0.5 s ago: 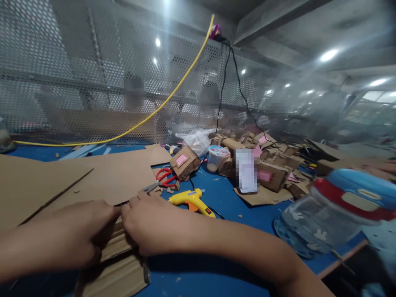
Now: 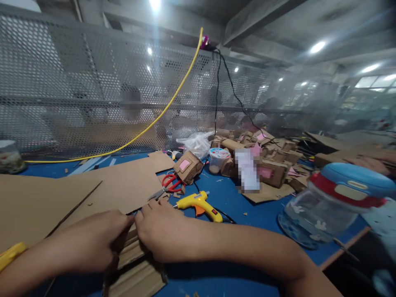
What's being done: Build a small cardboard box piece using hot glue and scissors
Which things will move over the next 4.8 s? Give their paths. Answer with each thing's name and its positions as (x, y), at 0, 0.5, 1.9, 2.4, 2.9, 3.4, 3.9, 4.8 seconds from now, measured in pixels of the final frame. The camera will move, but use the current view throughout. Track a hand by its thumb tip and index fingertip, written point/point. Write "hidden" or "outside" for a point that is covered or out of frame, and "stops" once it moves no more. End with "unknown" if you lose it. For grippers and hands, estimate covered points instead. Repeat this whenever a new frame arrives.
small folded cardboard box piece: (134, 259) (133, 278) (140, 211) (158, 231) (157, 230) (152, 231) (153, 233) (152, 224)
right hand: (147, 240)/(143, 226) (140, 241)/(139, 233) (213, 236)/(218, 216) (176, 197)/(178, 189) (151, 240)/(152, 209) (157, 229)/(146, 215) (157, 227)/(148, 214) (161, 221)/(151, 207)

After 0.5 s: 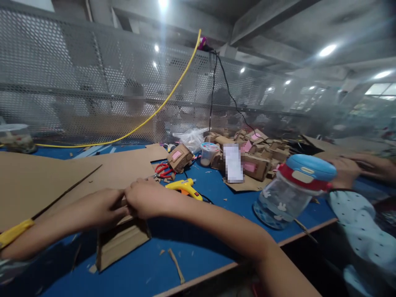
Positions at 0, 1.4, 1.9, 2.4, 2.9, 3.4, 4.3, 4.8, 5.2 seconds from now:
small folded cardboard box piece: (122, 233) (131, 183) (143, 198) (142, 197) (139, 198) (140, 200) (140, 195) stops
left hand: (128, 209)/(123, 211) (119, 176)/(119, 170) (127, 192)/(141, 180) (131, 191)/(141, 179) (129, 191)/(142, 180) (131, 192)/(143, 184) (127, 192)/(136, 183) stops
right hand: (130, 207)/(130, 203) (191, 210)/(199, 196) (158, 169)/(164, 168) (137, 201)/(139, 179) (143, 196)/(135, 185) (144, 195)/(137, 186) (148, 193)/(140, 181) stops

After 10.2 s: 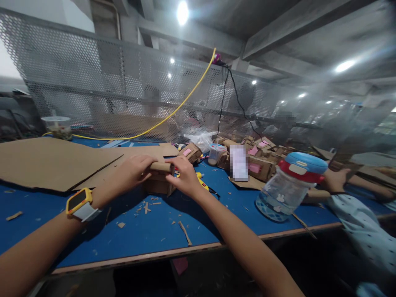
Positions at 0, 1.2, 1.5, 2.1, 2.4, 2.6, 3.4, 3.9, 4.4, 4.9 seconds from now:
small folded cardboard box piece: (159, 177) (165, 166) (163, 166) (161, 167) (161, 167) (161, 167) (160, 167) stops
left hand: (149, 171)/(156, 166) (159, 163)/(156, 164) unknown
right hand: (168, 175)/(161, 165) (172, 164)/(173, 158) (171, 165)/(172, 158) (169, 167)/(169, 159) (169, 167)/(169, 160) (168, 166)/(169, 160) (166, 167)/(168, 160) (157, 176)/(164, 157) (159, 174)/(164, 159) (160, 174)/(165, 161)

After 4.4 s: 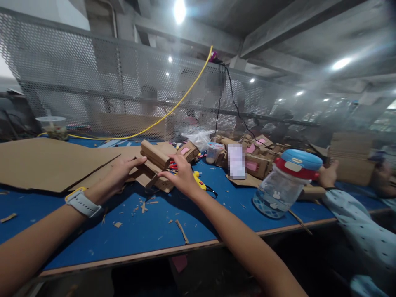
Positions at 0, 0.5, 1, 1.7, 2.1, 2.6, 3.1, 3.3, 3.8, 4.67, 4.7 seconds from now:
left hand: (150, 158)/(146, 162) (151, 158)/(145, 164) (149, 157)/(141, 164) (152, 170)/(148, 158) (153, 173)/(151, 161) (150, 171)/(150, 160) (150, 172)/(149, 161) (149, 171)/(148, 160) stops
right hand: (155, 173)/(161, 158) (156, 173)/(162, 160) (157, 173)/(163, 161) (156, 171)/(162, 165) (155, 170)/(162, 164) (157, 170)/(162, 163) (158, 170)/(163, 163) (157, 173)/(162, 163) (161, 170)/(161, 162) (162, 165)/(160, 164) (162, 165)/(160, 164)

